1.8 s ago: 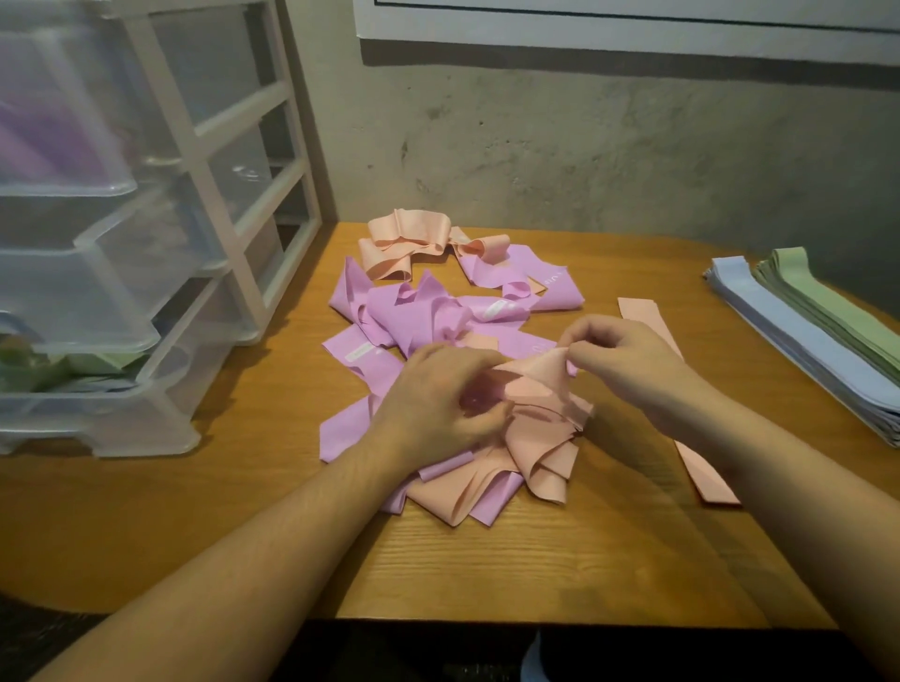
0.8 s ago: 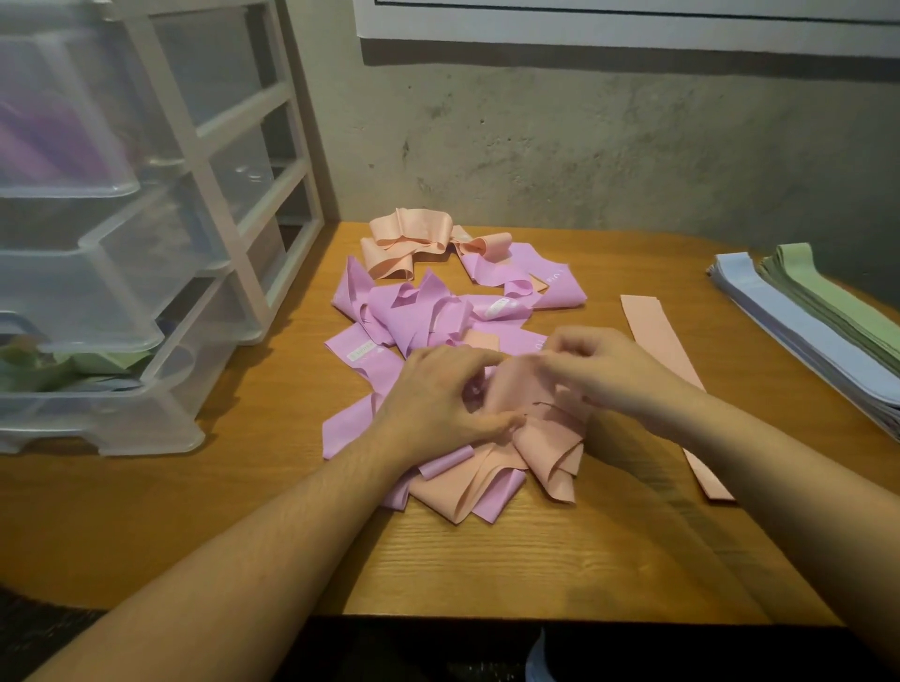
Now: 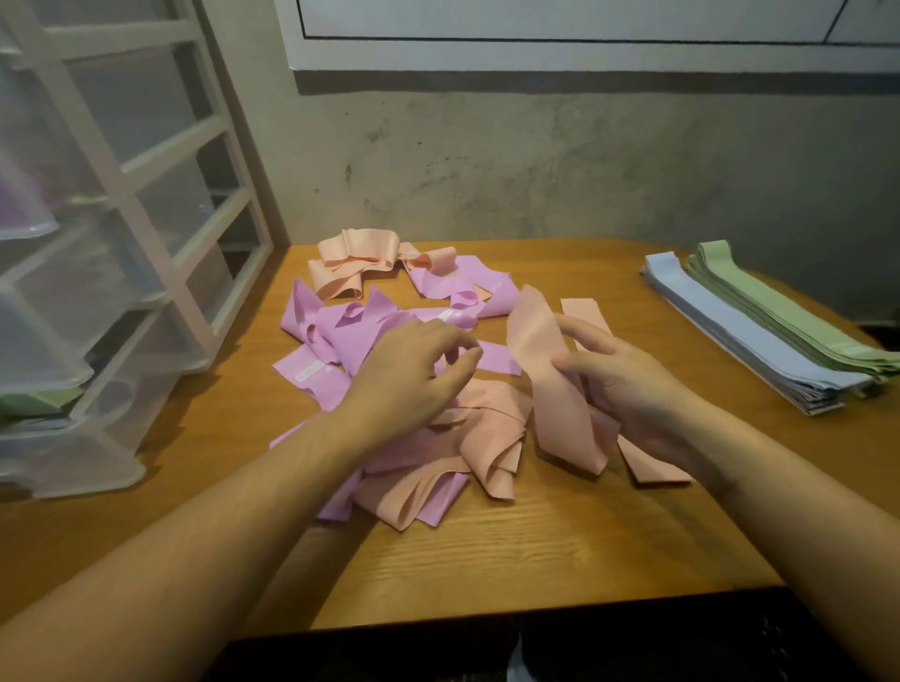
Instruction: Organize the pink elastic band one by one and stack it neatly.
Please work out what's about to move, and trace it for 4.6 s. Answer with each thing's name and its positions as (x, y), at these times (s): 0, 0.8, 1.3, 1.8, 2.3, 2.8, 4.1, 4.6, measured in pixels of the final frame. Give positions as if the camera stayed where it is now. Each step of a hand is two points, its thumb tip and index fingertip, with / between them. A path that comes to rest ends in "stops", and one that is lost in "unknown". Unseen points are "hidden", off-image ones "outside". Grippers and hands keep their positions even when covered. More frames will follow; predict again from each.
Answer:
pink elastic band: (558, 394) (548, 386) (590, 373) (633, 346) (630, 343) (639, 360) (627, 383) (622, 381)
left hand: (475, 345)/(475, 355) (515, 307)/(550, 311) (587, 293)/(585, 285) (604, 270)/(606, 238) (561, 273)/(552, 239) (571, 292)/(570, 267) (577, 291)/(576, 282) (556, 292)/(566, 286)
right hand: (549, 356)/(531, 320) (562, 338)/(558, 327) (601, 284)/(593, 280) (663, 285)/(598, 316) (647, 347)/(634, 355) (659, 389)/(657, 361) (671, 476)/(666, 467) (673, 436)/(662, 437)

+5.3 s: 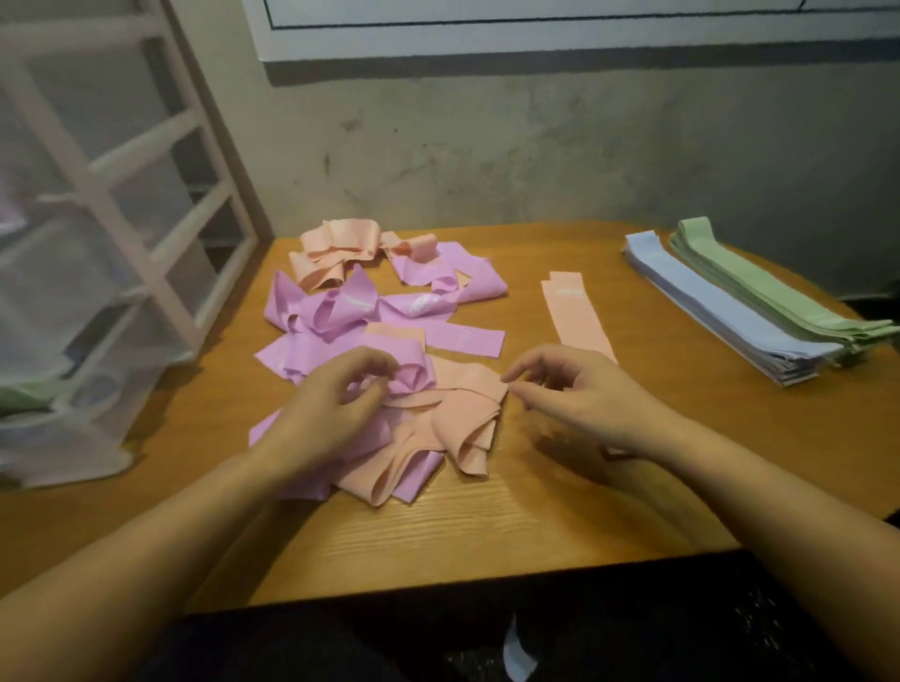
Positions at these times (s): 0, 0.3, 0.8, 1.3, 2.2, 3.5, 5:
pink elastic band: (394, 457) (369, 475) (371, 418) (414, 375) (466, 378) (566, 443) (602, 348)
left hand: (383, 380)/(401, 374) (341, 424)/(359, 407) (335, 407)/(354, 404) (433, 404)/(395, 342) (420, 342)/(443, 350) (572, 317)/(593, 301) (565, 261)/(562, 249)
right hand: (510, 388)/(503, 383) (377, 470)/(380, 445) (366, 416)/(370, 422) (407, 329)/(418, 326) (597, 409)/(592, 366) (612, 273)/(641, 237) (646, 393)/(630, 372)

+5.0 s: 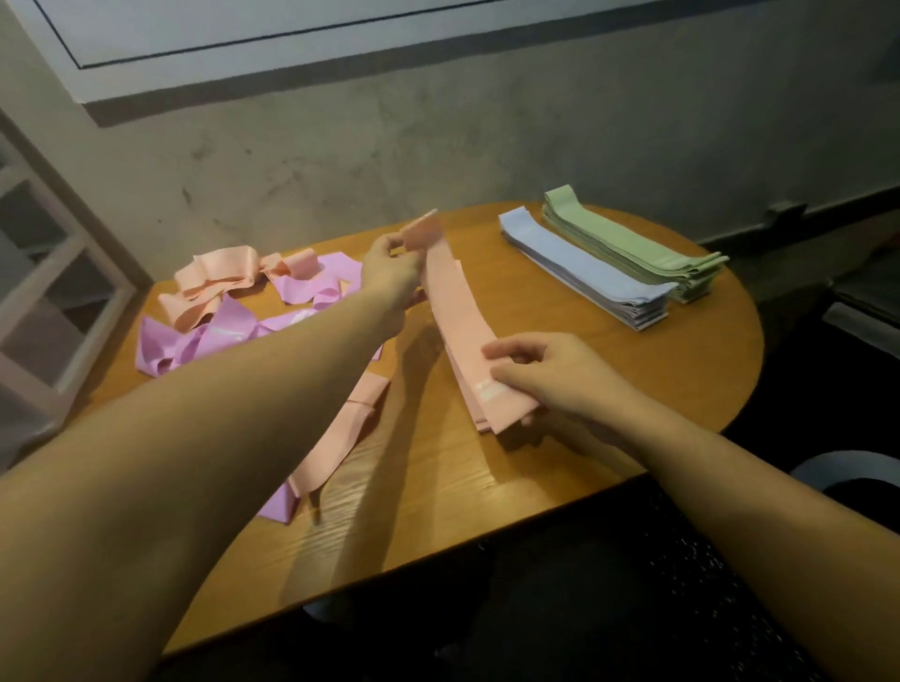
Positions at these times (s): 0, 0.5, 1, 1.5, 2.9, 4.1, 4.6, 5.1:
pink elastic band: (467, 330) (471, 334) (469, 338) (470, 336) hidden (464, 398) stops
pink elastic band: (218, 267) (218, 267) (218, 267) (218, 267) (218, 267) (193, 340) (263, 356) (319, 365)
left hand: (420, 253)/(417, 242) (434, 266)/(431, 259) (431, 265)/(428, 261) (428, 271)/(428, 251) (211, 343)/(217, 335) (229, 360)/(202, 299) (227, 377)/(238, 367) (249, 402)/(270, 376)
right hand: (494, 366)/(482, 349) (489, 377)/(487, 348) (485, 372)/(486, 366) (475, 352)/(480, 351) (208, 297)/(193, 291) (213, 337)/(192, 351) (273, 326)/(296, 336) (320, 282)/(310, 312)

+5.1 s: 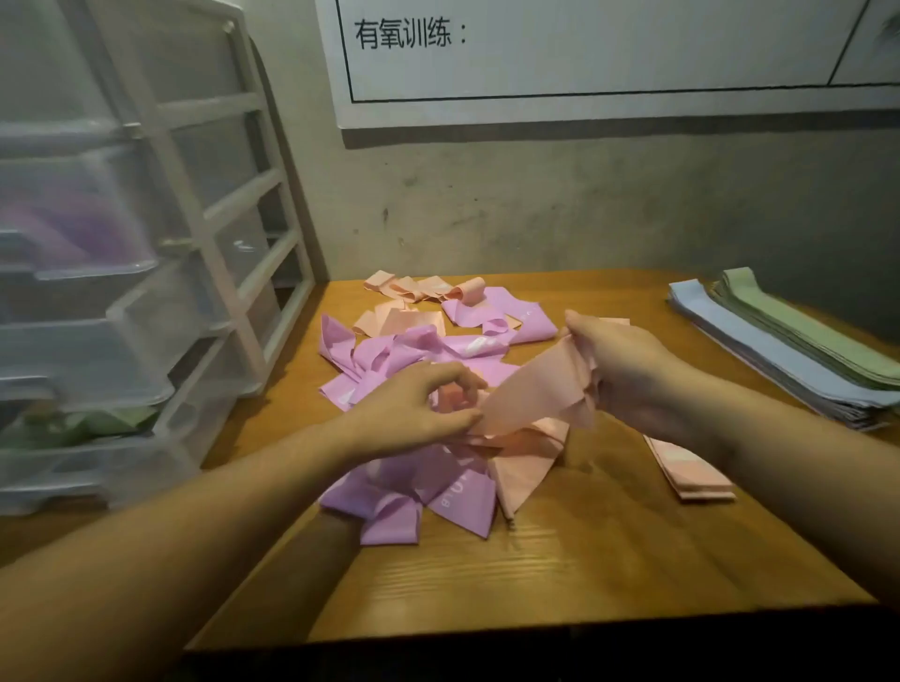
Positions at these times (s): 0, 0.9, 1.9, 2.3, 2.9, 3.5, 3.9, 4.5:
pink elastic band: (537, 391) (585, 381) (600, 463) (586, 459) (584, 429) (613, 400) (630, 359) (651, 355)
left hand: (483, 411)/(485, 390) (504, 344)/(505, 320) (624, 391)/(611, 398) (612, 379)/(654, 368) (627, 407)/(653, 366) (609, 323)/(619, 298) (616, 298)/(600, 261) (627, 280)/(629, 266)
right hand: (564, 315)/(550, 341) (610, 361)/(600, 375) (623, 394)/(614, 374) (628, 383)/(625, 351) (649, 335)/(653, 329) (651, 406)/(643, 433) (684, 409)/(673, 412) (702, 397)/(704, 387)

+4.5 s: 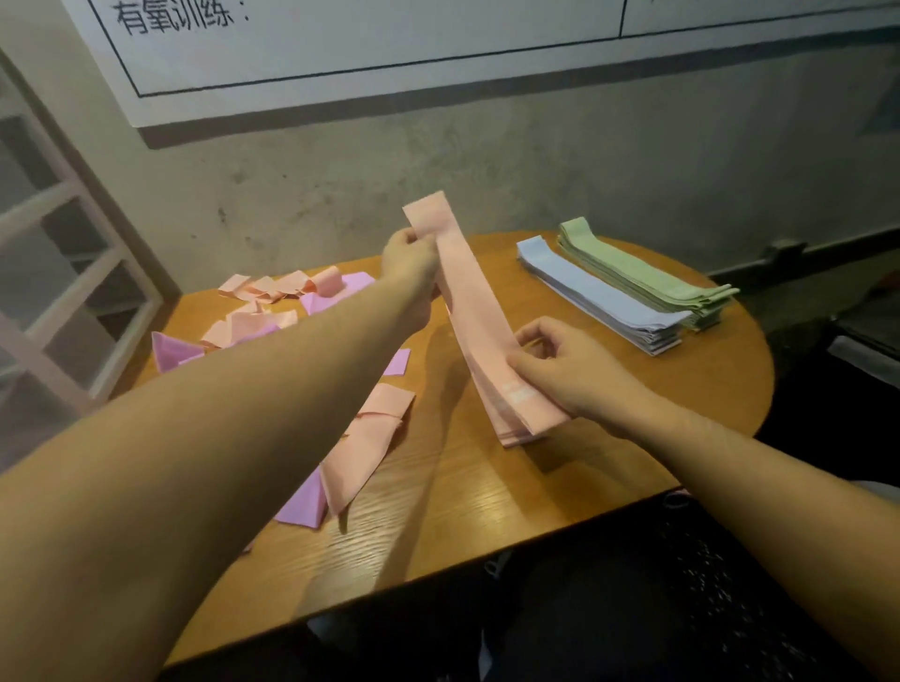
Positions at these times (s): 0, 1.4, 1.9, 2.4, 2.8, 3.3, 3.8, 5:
pink elastic band: (481, 318) (508, 339) (502, 342) (486, 348) (476, 427) stops
pink elastic band: (246, 326) (246, 326) (246, 326) (246, 326) (246, 326) (246, 326) (234, 325) (264, 355)
left hand: (437, 251)/(439, 237) (448, 291)/(445, 270) (445, 299)/(447, 290) (477, 357)/(477, 349) (430, 332)/(438, 331) (232, 347)/(230, 330) (236, 370)/(229, 325) (253, 380)/(243, 340)
right hand: (503, 351)/(509, 341) (524, 385)/(519, 381) (534, 379)/(527, 360) (522, 380)/(516, 364) (499, 365)/(494, 350) (342, 341)/(333, 338) (228, 316)/(233, 299) (236, 361)/(252, 367)

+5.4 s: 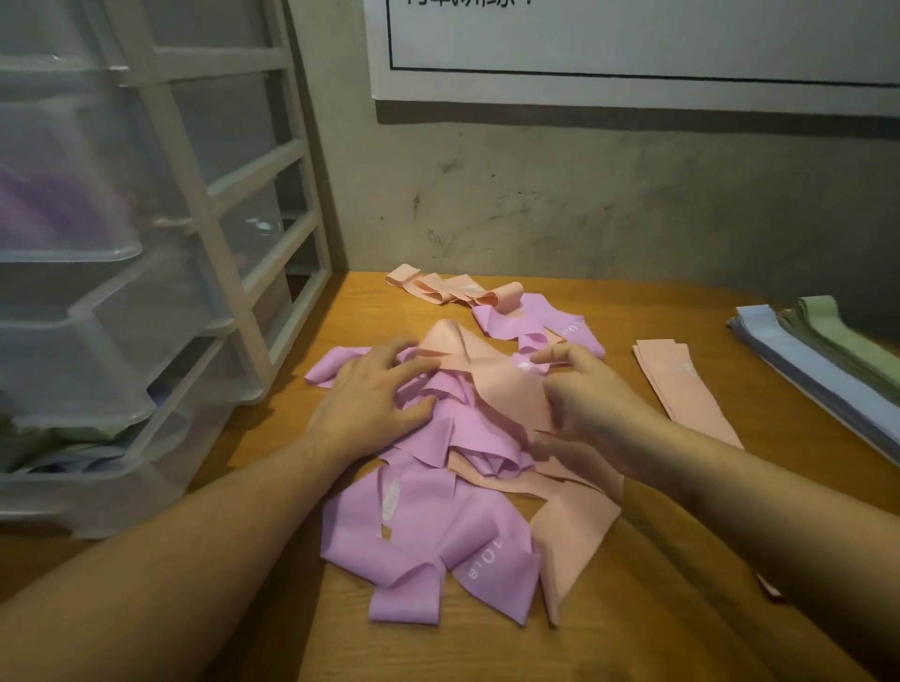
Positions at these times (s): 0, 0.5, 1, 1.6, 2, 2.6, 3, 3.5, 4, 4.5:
pink elastic band: (495, 377) (539, 407) (618, 391) (651, 433) (679, 490) (744, 553) (743, 575) (786, 590) (826, 609) (839, 655)
left hand: (438, 395)/(441, 357) (466, 386)/(463, 348) (546, 404)/(574, 388) (602, 368)/(650, 354) (654, 372)/(723, 362) (722, 416)/(831, 374) (727, 435)/(797, 440) (764, 437)/(823, 437) (895, 518)/outside outside
right hand: (540, 385)/(524, 365) (566, 421)/(549, 409) (661, 407)/(624, 409) (722, 438)/(699, 468) (759, 435)/(741, 450) (827, 449)/(814, 434) (857, 448)/(861, 424) outside outside outside

